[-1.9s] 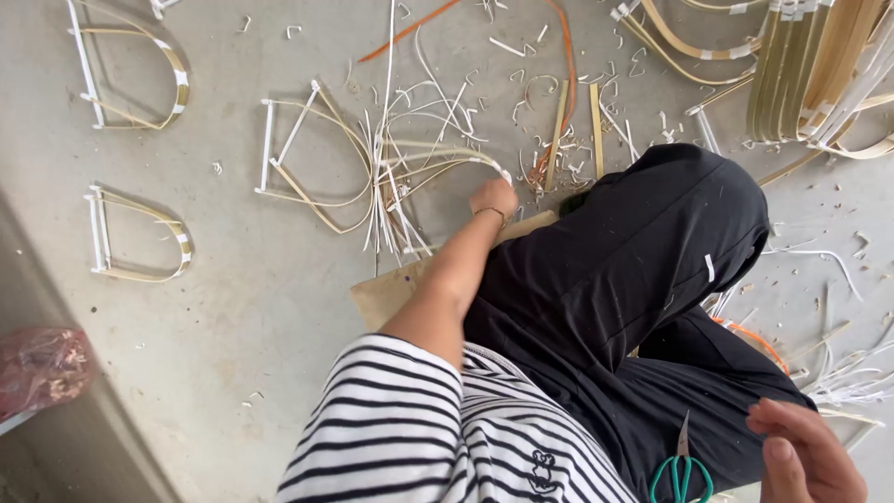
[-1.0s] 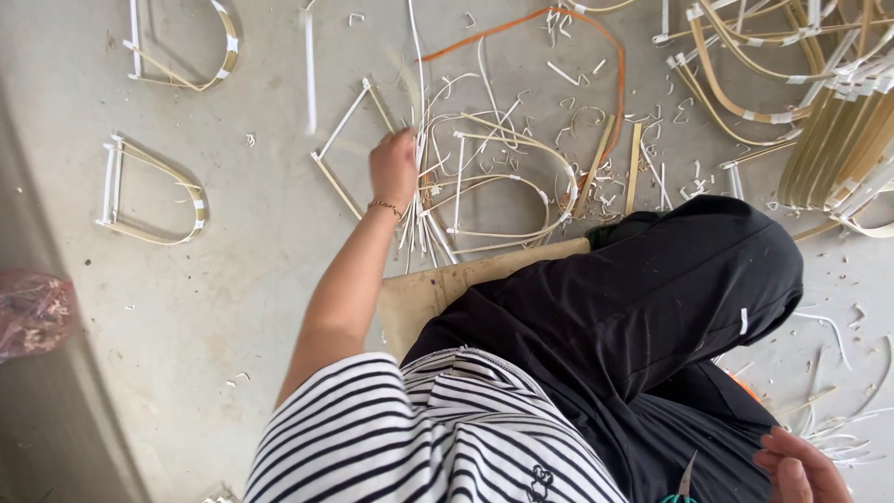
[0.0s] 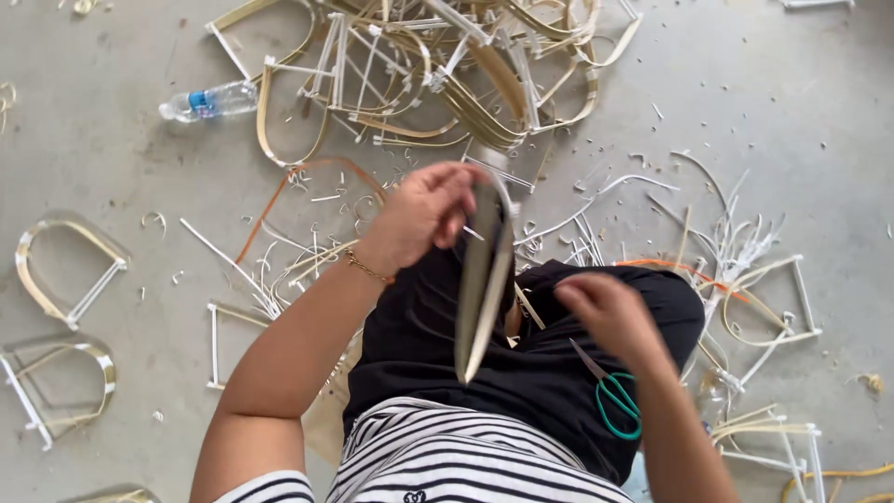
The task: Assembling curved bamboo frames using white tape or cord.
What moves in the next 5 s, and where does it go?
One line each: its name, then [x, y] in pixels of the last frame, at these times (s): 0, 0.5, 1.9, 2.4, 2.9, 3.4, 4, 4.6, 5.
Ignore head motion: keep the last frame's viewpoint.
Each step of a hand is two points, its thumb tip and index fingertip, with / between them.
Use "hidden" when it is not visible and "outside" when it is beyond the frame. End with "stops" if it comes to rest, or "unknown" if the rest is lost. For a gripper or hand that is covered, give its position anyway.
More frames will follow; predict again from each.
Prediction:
double-hoop bamboo frame: [319, 272] [319, 272] [319, 272] [319, 272] [319, 272] [319, 272] [307, 251] [394, 218] [435, 231]
single U-shaped bamboo strip: [483, 279] [525, 331] [442, 233] [417, 254] [191, 473] hidden hidden hidden hidden
white binding strip: [499, 182] hidden [549, 259] [564, 268] [647, 310] [622, 293] [618, 309] [540, 227] [500, 267]
left hand: [462, 181]/[480, 184] [558, 269]/[577, 281] [480, 314]/[473, 312] [505, 340]/[487, 326] [150, 405]/[149, 419] [350, 89]/[341, 89] [384, 263]/[364, 264] [267, 227]/[272, 193] [392, 211]/[365, 143]
right hand: [563, 290]/[563, 284] [552, 295]/[562, 305] [562, 264]/[578, 235] [528, 349]/[535, 338] [683, 323]/[674, 313] [654, 295]/[648, 280] [650, 305]/[636, 293] [512, 244]/[502, 202] [474, 268]/[475, 270]

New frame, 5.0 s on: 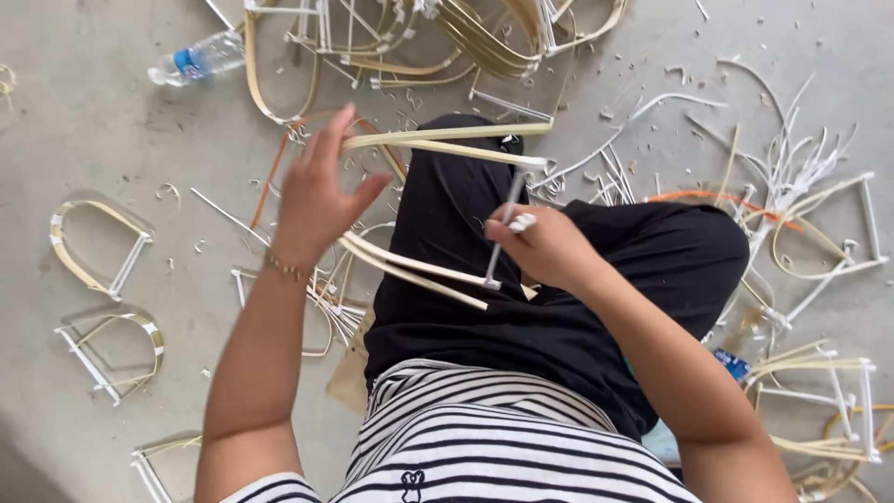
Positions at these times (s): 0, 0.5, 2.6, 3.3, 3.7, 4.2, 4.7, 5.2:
double-hoop bamboo frame: [426, 210] [409, 228] hidden [608, 299] [544, 286] [539, 276] [543, 270] [543, 268]
white binding strip: [520, 224] [578, 229] hidden [554, 324] [541, 322] stops
left hand: [394, 178]/[350, 107] [403, 131]/[403, 121] [523, 265]/[522, 257] [548, 296]/[543, 283] [550, 292]/[548, 276] [553, 275]/[578, 262] [558, 276]/[575, 270] [567, 279]/[570, 270]
right hand: [491, 228]/[495, 229] [573, 227]/[563, 221] unknown

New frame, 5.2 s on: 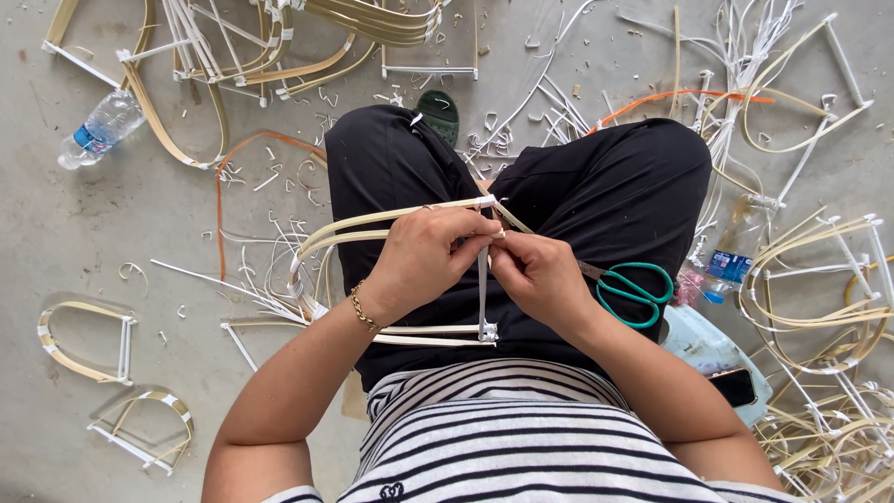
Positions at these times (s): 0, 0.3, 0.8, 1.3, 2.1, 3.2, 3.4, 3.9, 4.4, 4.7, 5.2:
left hand: [491, 241]/[493, 229] [488, 241]/[492, 227] [489, 241]/[493, 229] [479, 248]/[504, 237] [483, 252]/[489, 239] [477, 238]/[478, 232] [475, 235]/[480, 227] [479, 248]/[492, 241] [481, 236]/[484, 223] [477, 233]/[483, 226] [468, 229]/[474, 222]
right hand: [494, 252]/[486, 249] [495, 252]/[483, 246] [495, 254]/[485, 250] [511, 269]/[503, 274] [537, 182]/[517, 175] [492, 236]/[501, 234] [523, 225]/[522, 233] [492, 209]/[506, 207] [491, 239]/[499, 224] [497, 279]/[497, 264] [486, 247]/[477, 235]

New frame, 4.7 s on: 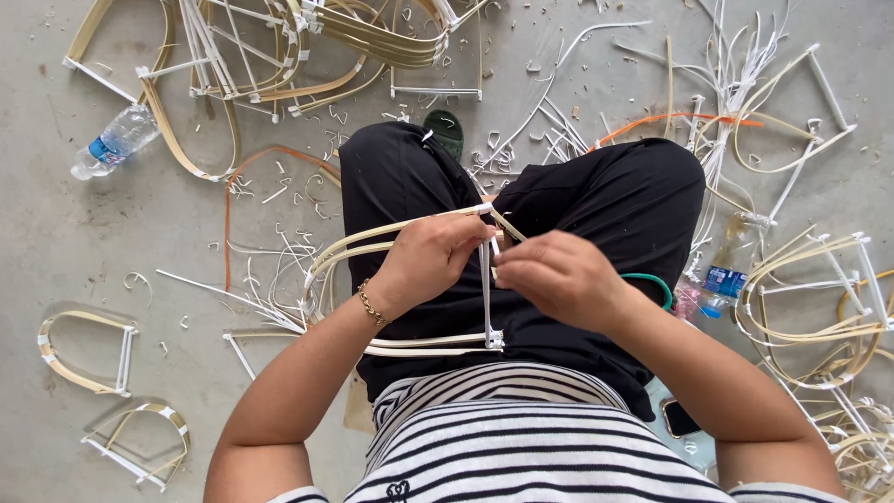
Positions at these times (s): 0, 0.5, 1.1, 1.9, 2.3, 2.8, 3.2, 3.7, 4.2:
left hand: [484, 241]/[489, 234] [474, 237]/[481, 230] [471, 239]/[483, 229] [473, 255]/[487, 245] [471, 258]/[490, 248] [477, 258]/[489, 250] [479, 254]/[492, 247] [485, 257]/[490, 244] [501, 263]/[496, 252]
right hand: [503, 285]/[504, 271] [493, 254]/[485, 242] [506, 330]/[494, 324] [488, 245]/[476, 253] [487, 249]/[481, 261] [494, 249]/[492, 255] [494, 257]/[495, 256] [500, 276]/[492, 271] [508, 230]/[507, 249]

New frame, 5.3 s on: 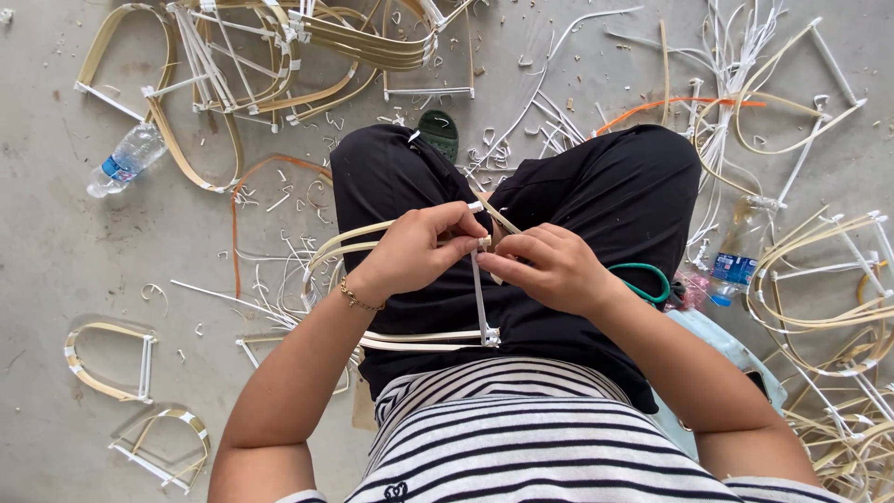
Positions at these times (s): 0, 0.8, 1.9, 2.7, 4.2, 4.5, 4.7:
left hand: [475, 242]/[477, 235] [500, 264]/[491, 259] [505, 270]/[496, 256] [511, 275]/[512, 244] [496, 260]/[500, 249] [494, 254]/[494, 246] [496, 248]/[496, 241]
right hand: [501, 270]/[484, 260] [521, 244]/[513, 214] [530, 258]/[516, 239] [532, 255]/[530, 240] [518, 267]/[513, 251] [507, 256]/[513, 251] [509, 253]/[515, 254]

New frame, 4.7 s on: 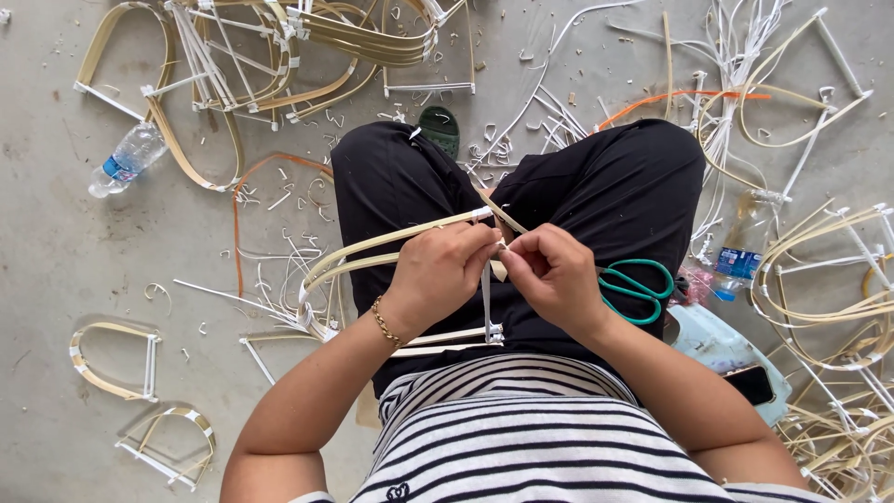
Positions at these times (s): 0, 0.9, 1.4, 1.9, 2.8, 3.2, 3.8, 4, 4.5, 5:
double-hoop bamboo frame: [397, 288] [399, 297] [399, 300] [396, 295] [392, 311] [389, 308] [398, 273] [388, 235] [377, 290] [395, 308]
white binding strip: [486, 296] [495, 309] [488, 319] [487, 312] [498, 319] [488, 311] [466, 234] [466, 204] [461, 286] [482, 291]
green-handled scissors: [629, 288] [629, 288] [629, 288] [629, 288] [586, 294] [619, 258] [622, 295] stops
left hand: [495, 249]/[495, 242] [526, 298]/[502, 266] [517, 300]/[487, 270] [501, 288]/[491, 261] [506, 302]/[522, 261] [492, 287]/[502, 233] [437, 171]/[450, 150] [392, 173]/[376, 119] [408, 214]/[422, 182] [461, 278]/[455, 259]
right hand: [507, 255]/[514, 255] [532, 287]/[506, 273] [525, 292]/[513, 277] [601, 281]/[597, 258] [590, 314]/[566, 259] [619, 281]/[608, 243] [493, 288]/[466, 282] [449, 264]/[460, 247] [431, 283]/[447, 295] [477, 266]/[472, 237]

